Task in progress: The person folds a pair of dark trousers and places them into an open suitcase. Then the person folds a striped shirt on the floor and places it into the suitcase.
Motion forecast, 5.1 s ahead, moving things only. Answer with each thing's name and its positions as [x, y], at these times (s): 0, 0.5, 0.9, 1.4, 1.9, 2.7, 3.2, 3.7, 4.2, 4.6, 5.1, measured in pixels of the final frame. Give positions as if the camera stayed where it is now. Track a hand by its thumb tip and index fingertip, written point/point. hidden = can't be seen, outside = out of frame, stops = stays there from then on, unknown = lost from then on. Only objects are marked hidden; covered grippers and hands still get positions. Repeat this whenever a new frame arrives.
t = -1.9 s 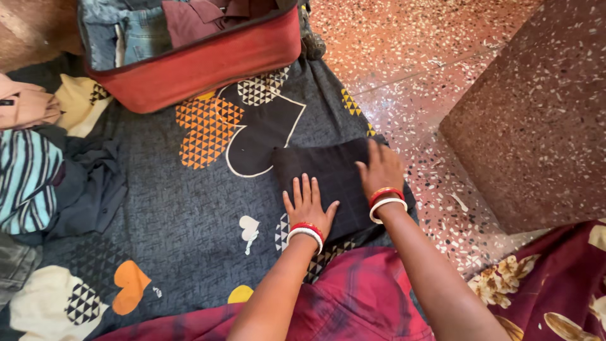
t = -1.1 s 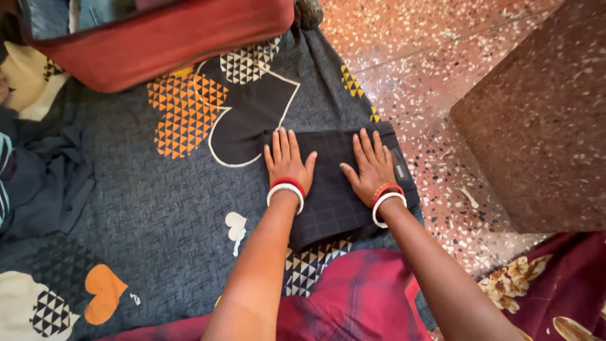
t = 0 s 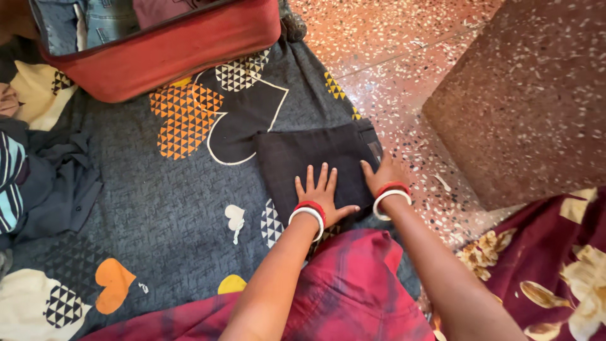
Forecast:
dark folded trousers: [320, 172] [316, 167] [290, 137] [184, 169] [205, 226] [216, 209] [216, 209] [216, 209] [216, 209] [216, 209] [215, 219]
left hand: [358, 210]/[333, 168] [360, 213]/[333, 166] [310, 160]/[290, 145] [44, 187]/[76, 173] [118, 214]/[129, 214] [191, 218]/[176, 195] [190, 225]/[167, 202] [182, 237]/[164, 214] [181, 241]/[152, 221] [177, 253]/[137, 238] [158, 241]/[149, 247]
right hand: [363, 164]/[389, 152] [369, 151]/[374, 153] [313, 102]/[316, 112] [254, 143]/[255, 130] [183, 227]/[210, 215] [195, 214]/[200, 185] [201, 221]/[203, 189] [190, 245]/[188, 215] [221, 236]/[232, 203] [241, 232]/[263, 208] [228, 226]/[263, 222]

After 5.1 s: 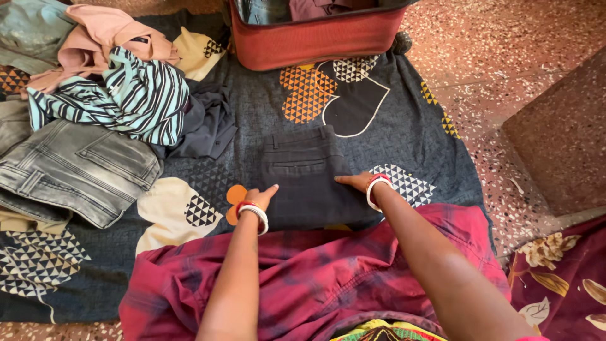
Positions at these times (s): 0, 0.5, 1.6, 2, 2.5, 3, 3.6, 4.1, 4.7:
dark folded trousers: [308, 182] [303, 192] [320, 187] [324, 178] [350, 172] [321, 152] [315, 97] outside [282, 30]
left hand: [276, 185]/[260, 193] [267, 194]/[253, 199] [270, 231]/[259, 219] [266, 250]/[258, 226] [290, 223]/[284, 203] [271, 185]/[267, 172] [280, 108]/[277, 102] [269, 3]/outside [255, 38]/[243, 24]
right hand: [338, 178]/[356, 185] [329, 199]/[339, 204] [381, 238]/[383, 200] [414, 229]/[420, 171] [427, 219]/[432, 167] [374, 176]/[387, 135] [354, 114]/[361, 93] [339, 0]/outside [315, 46]/[326, 29]

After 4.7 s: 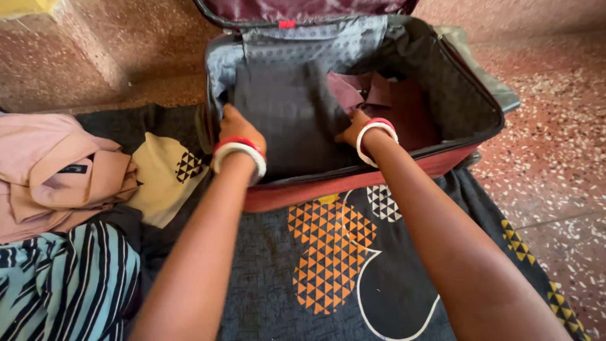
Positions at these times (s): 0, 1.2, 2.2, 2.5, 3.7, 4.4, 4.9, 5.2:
dark folded trousers: [287, 118] [266, 103] stops
light blue and black striped shirt: [66, 284] [66, 284] [66, 284] [66, 284] [66, 284] [66, 284] [66, 284] [27, 246]
left hand: [244, 133]/[227, 111] [285, 156]/[261, 130] unknown
right hand: [337, 140]/[352, 112] [322, 136]/[325, 94] unknown

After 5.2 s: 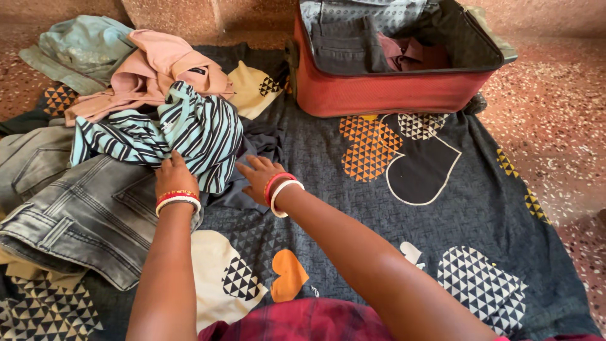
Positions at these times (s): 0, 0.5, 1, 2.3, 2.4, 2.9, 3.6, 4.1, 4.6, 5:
light blue and black striped shirt: [175, 134] [173, 135] [203, 153] [376, 216] [422, 237] outside outside outside [478, 288] [415, 269]
left hand: [194, 175]/[172, 150] [188, 166]/[189, 167] [210, 157]/[175, 146] [316, 127]/[306, 118] [357, 101]/[361, 76] unknown
right hand: [245, 191]/[237, 162] [254, 191]/[247, 164] [253, 184]/[247, 158] [439, 144]/[451, 120] [540, 191]/outside outside outside outside outside outside

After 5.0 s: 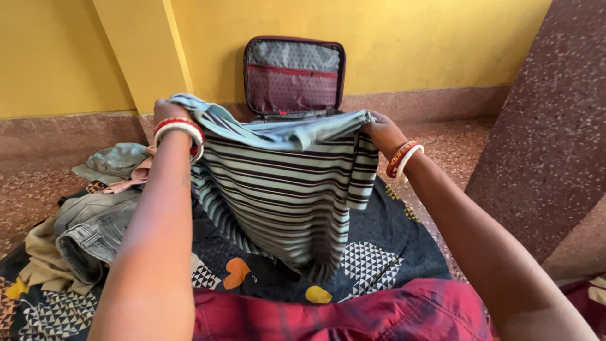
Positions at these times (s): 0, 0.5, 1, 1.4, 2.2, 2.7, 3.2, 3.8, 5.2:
light blue and black striped shirt: [282, 185] [297, 225] [320, 192] [323, 222] [321, 209] [323, 205] [312, 195] [306, 169] [316, 221]
left hand: [190, 102]/[187, 99] [249, 149]/[247, 148] [308, 132]/[303, 114] [318, 228]/[317, 232] [334, 247]/[330, 237] [284, 213]/[288, 210] [259, 203]/[267, 198] [235, 160]/[239, 155] [213, 200]/[212, 202]
right hand: [359, 123]/[351, 118] [341, 209]/[338, 201] [382, 169]/[387, 163] [364, 226]/[357, 214] [352, 220]/[350, 218] [341, 227]/[340, 224] [372, 209]/[368, 203] [391, 149]/[388, 144] [402, 198]/[402, 208]

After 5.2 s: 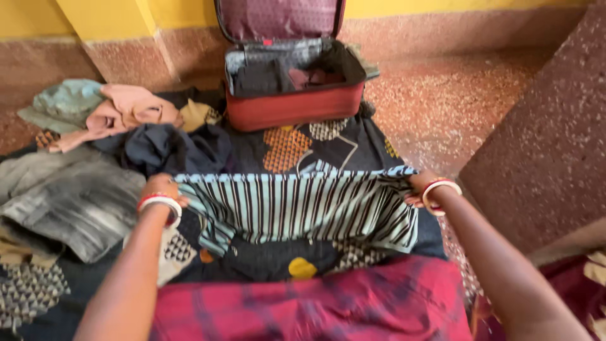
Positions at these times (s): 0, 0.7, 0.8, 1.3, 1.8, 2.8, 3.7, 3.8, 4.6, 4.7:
light blue and black striped shirt: [303, 207] [305, 119] [317, 131] [314, 181] [323, 178] [318, 169] [319, 189] [321, 191] [320, 185] [320, 185]
left hand: [176, 181]/[175, 183] [166, 110]/[177, 100] [192, 154]/[200, 144] [220, 234]/[225, 227] [243, 232]/[233, 225] [232, 217]/[234, 214] [226, 246]/[225, 246] [228, 249]/[227, 248] [310, 227]/[303, 210] [307, 227]/[299, 211]
right hand: [408, 179]/[406, 190] [472, 70]/[462, 66] [451, 125]/[451, 116] [391, 214]/[392, 197] [343, 228]/[339, 219] [353, 213]/[349, 212] [349, 242]/[348, 245] [350, 247]/[348, 249] [312, 219]/[313, 202] [312, 218]/[313, 202]

